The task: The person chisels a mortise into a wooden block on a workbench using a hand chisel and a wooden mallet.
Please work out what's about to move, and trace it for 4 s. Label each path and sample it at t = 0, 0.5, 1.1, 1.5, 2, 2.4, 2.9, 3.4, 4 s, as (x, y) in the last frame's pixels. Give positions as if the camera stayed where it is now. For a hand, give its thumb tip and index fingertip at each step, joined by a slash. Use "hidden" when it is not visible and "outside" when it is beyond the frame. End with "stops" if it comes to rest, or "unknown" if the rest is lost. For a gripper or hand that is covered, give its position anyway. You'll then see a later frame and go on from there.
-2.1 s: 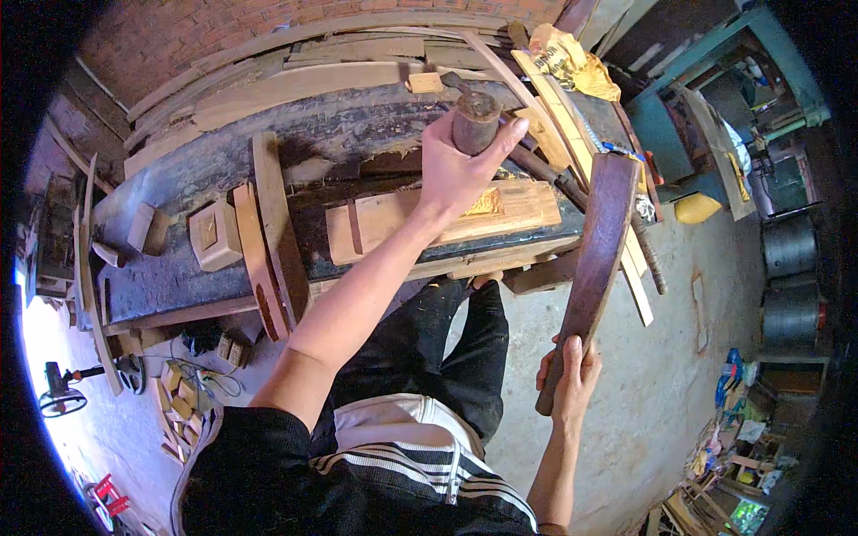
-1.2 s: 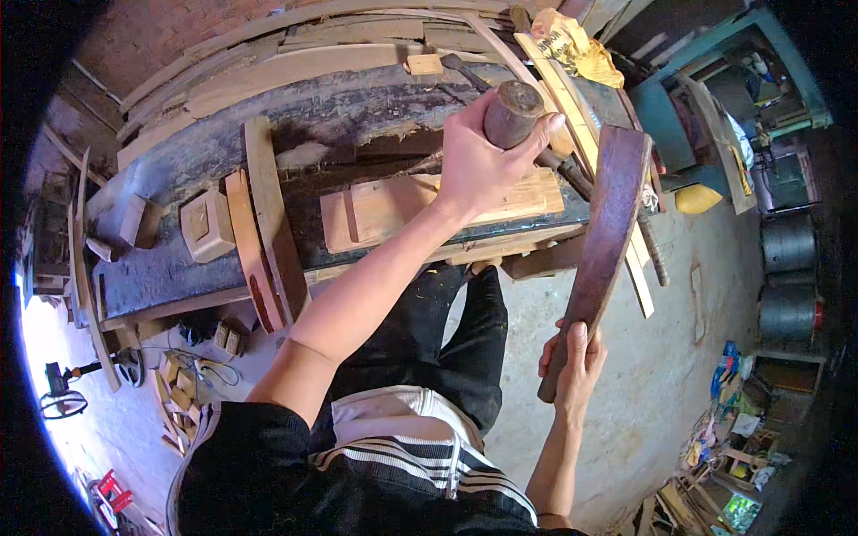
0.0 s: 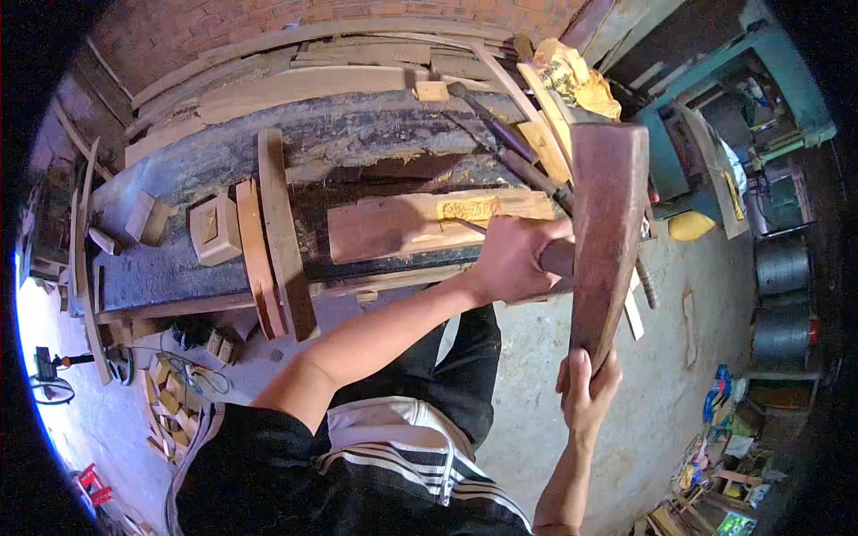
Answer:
wooden-handled chisel: (530, 248) (481, 127) (523, 199) (536, 239) (410, 122) (371, 223) (365, 238) (379, 203) (316, 272)
dark wooden club mallet: (603, 241) (600, 273) (736, 283) (694, 225) (550, 243) (522, 211) (521, 213) (567, 263) (584, 338)
long mortised wooden block: (440, 222) (440, 222) (440, 222) (440, 222) (440, 222) (440, 222) (440, 222) (493, 231) (458, 260)
left hand: (560, 263)/(561, 244) (527, 124)/(513, 125) (570, 204)/(564, 188) (570, 253)/(564, 234) (468, 107)/(449, 114) (420, 245)/(411, 183) (404, 264)/(405, 190) (400, 242)/(407, 186) (358, 234)/(362, 241)
right hand: (582, 347)/(576, 340) (574, 348)/(563, 356) (656, 336)/(635, 314) (623, 326)/(612, 315) (542, 294)/(540, 299) (516, 262)/(538, 263) (510, 270)/(535, 263) (535, 318)/(542, 312) (548, 365)/(553, 364)

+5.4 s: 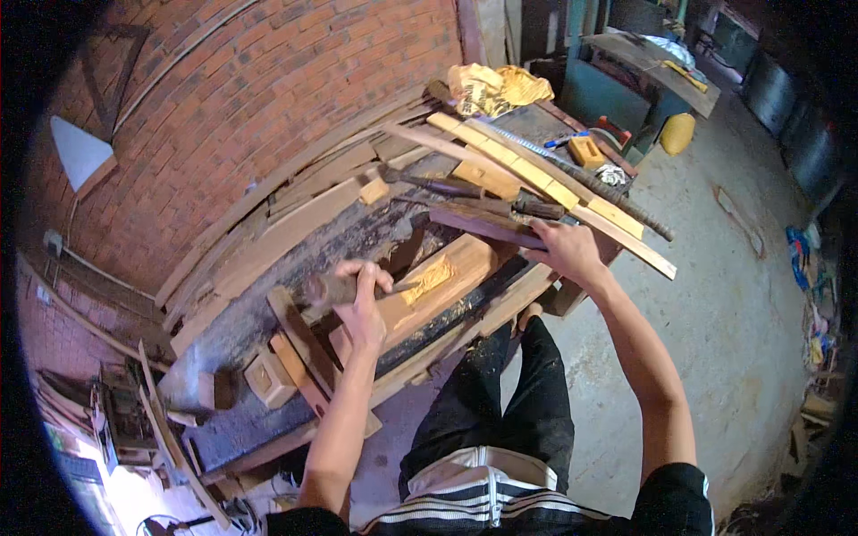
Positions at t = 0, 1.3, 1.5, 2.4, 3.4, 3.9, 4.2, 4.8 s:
wooden-handled chisel: (351, 288) (361, 265) (333, 257) (392, 228) (372, 232) stops
dark wooden club mallet: (496, 225) (477, 208) (474, 204) (485, 206) (468, 224) stops
grey-brown wooden rail: (308, 348) (308, 348) (308, 348) (308, 348) (308, 348) (293, 344) stops
orange slotted wooden rail: (298, 375) (298, 375) (298, 375) (298, 375) (298, 375) (280, 365) stops
left hand: (367, 264)/(365, 273) (380, 250)/(373, 252) (329, 245)/(328, 248) (388, 245)/(395, 229) (351, 378)/(312, 359) (364, 397)/(314, 372) (365, 389)/(317, 364) (424, 334)/(387, 288)
right hand: (531, 254)/(537, 228) (491, 225)/(495, 201) (491, 226)/(495, 202) (491, 227)/(498, 207) (494, 219)/(500, 199) (498, 263)/(494, 238) (509, 289)/(505, 264) (547, 317)/(546, 296)

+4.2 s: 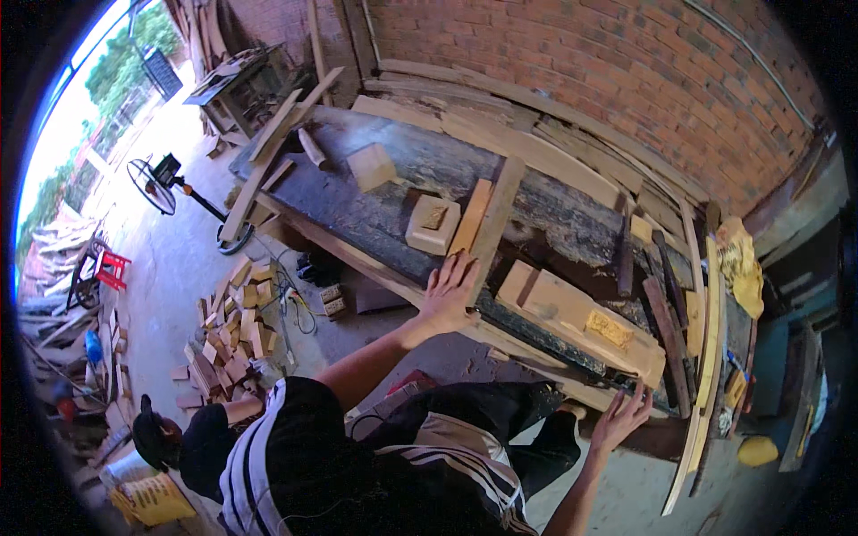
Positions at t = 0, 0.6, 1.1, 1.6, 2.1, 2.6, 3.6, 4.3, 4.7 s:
long mortised wooden block: (582, 323) (582, 323) (582, 323) (582, 323) (579, 323) (639, 338) (718, 358) (717, 366) (717, 366)
small square mortised block: (433, 224) (433, 224) (433, 222) (434, 226) (427, 217) (425, 219) (454, 229) (570, 325) (570, 325)
left hand: (474, 315)/(476, 261) (558, 346)/(585, 294) (432, 254)/(435, 193) (434, 253)/(419, 199) (474, 279)/(478, 229) (435, 237)/(429, 201) (454, 260)/(432, 198) (546, 335)/(557, 268) (418, 191)/(401, 161)
right hand: (624, 393)/(643, 379) (609, 435)/(627, 424) (614, 437)/(632, 427) (594, 401)/(626, 384) (579, 355)/(616, 308) (633, 383)/(675, 364) (698, 397)/(720, 385) (609, 366)/(622, 350) (603, 361)/(619, 346)

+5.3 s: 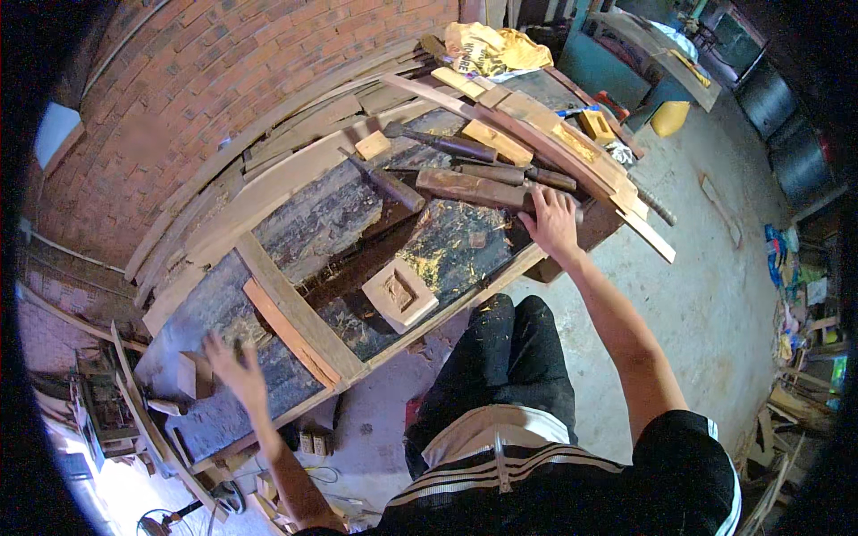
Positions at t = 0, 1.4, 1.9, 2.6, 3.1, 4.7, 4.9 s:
wooden-handled chisel: (387, 184) (387, 184) (399, 177) (462, 312) (325, 268) (355, 256) (375, 260)
dark wooden club mallet: (489, 193) (489, 193) (489, 193) (489, 193) (493, 229) (523, 261) (539, 261)
left hand: (255, 341)/(217, 329) (412, 275)/(385, 244) (405, 270)/(382, 244) (449, 304)/(471, 281) (330, 265)/(341, 228) (345, 214)/(346, 228) (366, 231)/(363, 232)
right hand: (529, 215)/(538, 186) (463, 175)/(465, 166) (394, 192)/(402, 177) (503, 284)/(487, 306) (508, 266)/(524, 245) (519, 274)/(510, 289) (536, 281)/(526, 296)

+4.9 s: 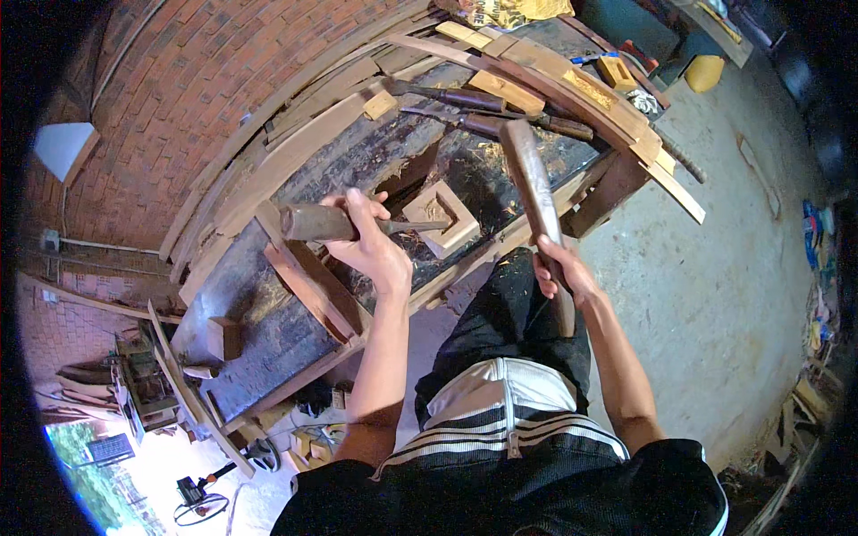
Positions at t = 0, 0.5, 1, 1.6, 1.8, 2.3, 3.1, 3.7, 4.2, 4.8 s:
wooden-handled chisel: (351, 224) (364, 229) (452, 238) (507, 230) (506, 226) (357, 180) (501, 208) (447, 178) (382, 159) (519, 191)
dark wooden club mallet: (539, 214) (560, 218) (553, 232) (610, 215) (692, 237) (609, 223) (682, 187) (602, 203) (632, 235) (633, 227)
left hand: (345, 196)/(344, 197) (356, 222)/(323, 203) (505, 213)/(454, 199) (541, 230)/(519, 210) (539, 219)/(519, 209) (397, 147)/(404, 154) (533, 202)/(517, 190) (489, 161)/(473, 150) (416, 119)/(422, 140) (571, 189)/(536, 150)
right hand: (541, 236)/(534, 252) (556, 271)/(545, 249) (543, 288)/(554, 257) (601, 299)/(626, 239) (632, 310)/(647, 250) (589, 293)/(609, 263) (609, 268)/(621, 219) (579, 270)/(593, 234) (611, 277)/(617, 263) (617, 267)/(617, 250)

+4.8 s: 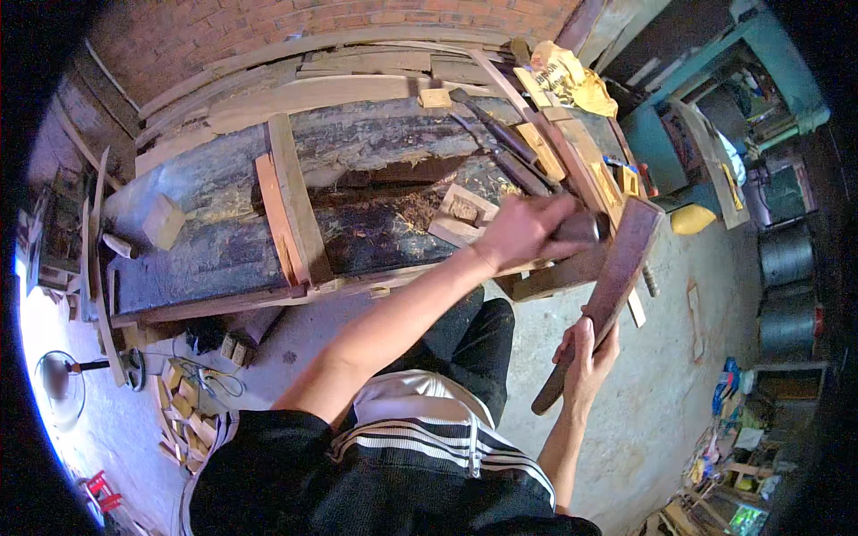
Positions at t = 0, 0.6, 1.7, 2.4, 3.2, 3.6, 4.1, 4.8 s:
wooden-handled chisel: (543, 226) (558, 222) (472, 119) (520, 188) (494, 137) (499, 139) (528, 224) (506, 144)
dark wooden club mallet: (610, 292) (703, 305) (607, 306) (674, 269) (608, 278) (594, 297) (601, 226) (602, 281)
left hand: (575, 246)/(567, 205) (588, 231)/(582, 207) (515, 101)/(500, 105) (559, 197)/(553, 184) (534, 147)/(522, 145) (536, 150)/(522, 150) (562, 239)/(565, 213) (538, 155)/(525, 156)
right hand: (587, 316)/(586, 307) (653, 318)/(656, 293) (587, 321)/(586, 322) (622, 303)/(630, 277) (580, 313)/(596, 294) (569, 323)/(580, 312) (596, 285)/(622, 253) (577, 315)/(593, 308)

